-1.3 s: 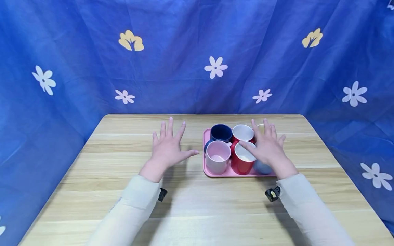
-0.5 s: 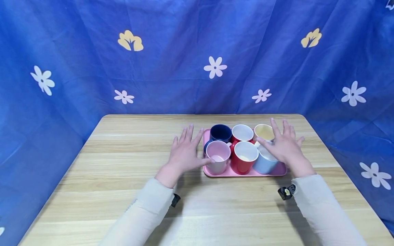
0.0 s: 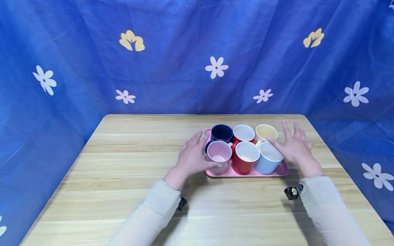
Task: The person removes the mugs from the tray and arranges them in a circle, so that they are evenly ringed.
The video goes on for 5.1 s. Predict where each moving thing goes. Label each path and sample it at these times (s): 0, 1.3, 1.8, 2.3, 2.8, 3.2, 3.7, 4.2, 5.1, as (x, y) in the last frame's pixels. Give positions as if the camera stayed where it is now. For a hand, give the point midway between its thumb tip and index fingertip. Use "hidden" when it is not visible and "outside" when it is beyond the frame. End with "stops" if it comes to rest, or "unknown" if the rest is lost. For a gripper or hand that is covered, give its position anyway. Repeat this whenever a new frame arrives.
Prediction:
pink mug: (219, 156) (219, 156) (219, 156) (219, 157) (219, 157) (219, 156) (218, 150) (213, 137) (181, 129)
left hand: (204, 148) (208, 153) (209, 154) (209, 154) (209, 154) (209, 154) (206, 144) (200, 133) (169, 124)
right hand: (268, 128) (281, 140) (277, 151) (274, 158) stops

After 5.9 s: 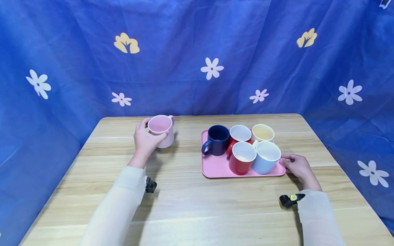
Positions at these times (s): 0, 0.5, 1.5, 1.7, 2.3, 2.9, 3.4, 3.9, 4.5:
pink mug: (162, 131) (155, 130) (149, 131) stops
left hand: (149, 126) (141, 125) (136, 127) (137, 127) (137, 126) (138, 135) (143, 142) (157, 149) (181, 156)

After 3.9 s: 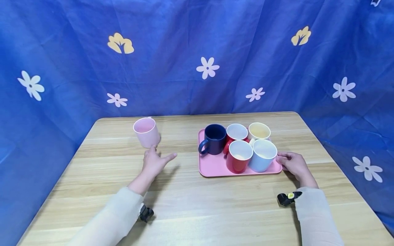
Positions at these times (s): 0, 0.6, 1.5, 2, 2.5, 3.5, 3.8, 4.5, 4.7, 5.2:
large red mug: (239, 156) (239, 156) (239, 156) (239, 156) (239, 156) (238, 157) (237, 155) (235, 145) (232, 140) (211, 128)
left hand: (154, 149) (177, 156) (216, 157) (227, 153) (230, 152) (229, 152) (229, 150) (227, 140) (223, 136) (201, 122)

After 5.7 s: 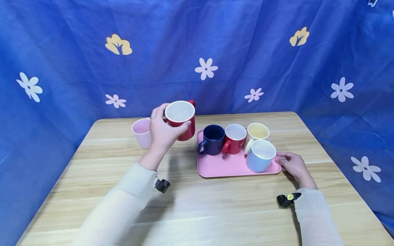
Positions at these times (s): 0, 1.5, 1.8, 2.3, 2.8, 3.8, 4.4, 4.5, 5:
large red mug: (181, 120) (111, 126) (110, 132) (116, 140) (121, 143) (124, 144) stops
left hand: (170, 114) (93, 118) (92, 125) (98, 133) (104, 137) (108, 138) stops

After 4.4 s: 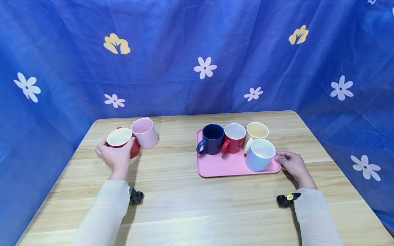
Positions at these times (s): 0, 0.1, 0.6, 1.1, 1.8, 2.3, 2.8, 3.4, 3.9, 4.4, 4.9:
left hand: (108, 138) (108, 138) (108, 139) (114, 145) (139, 148) (165, 151) (193, 155) (224, 157) (236, 152) (243, 149) (248, 149)

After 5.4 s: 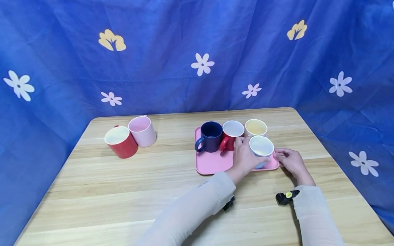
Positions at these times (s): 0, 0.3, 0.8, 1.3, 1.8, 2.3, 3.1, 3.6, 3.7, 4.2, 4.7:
light blue mug: (259, 152) (259, 152) (259, 151) (258, 146) (248, 131) (226, 118) (187, 118) (174, 126) (173, 128) (170, 133) (166, 134)
left hand: (252, 148) (251, 148) (252, 148) (251, 141) (241, 126) (217, 113) (177, 112) (164, 120) (162, 122) (158, 126) (154, 128)

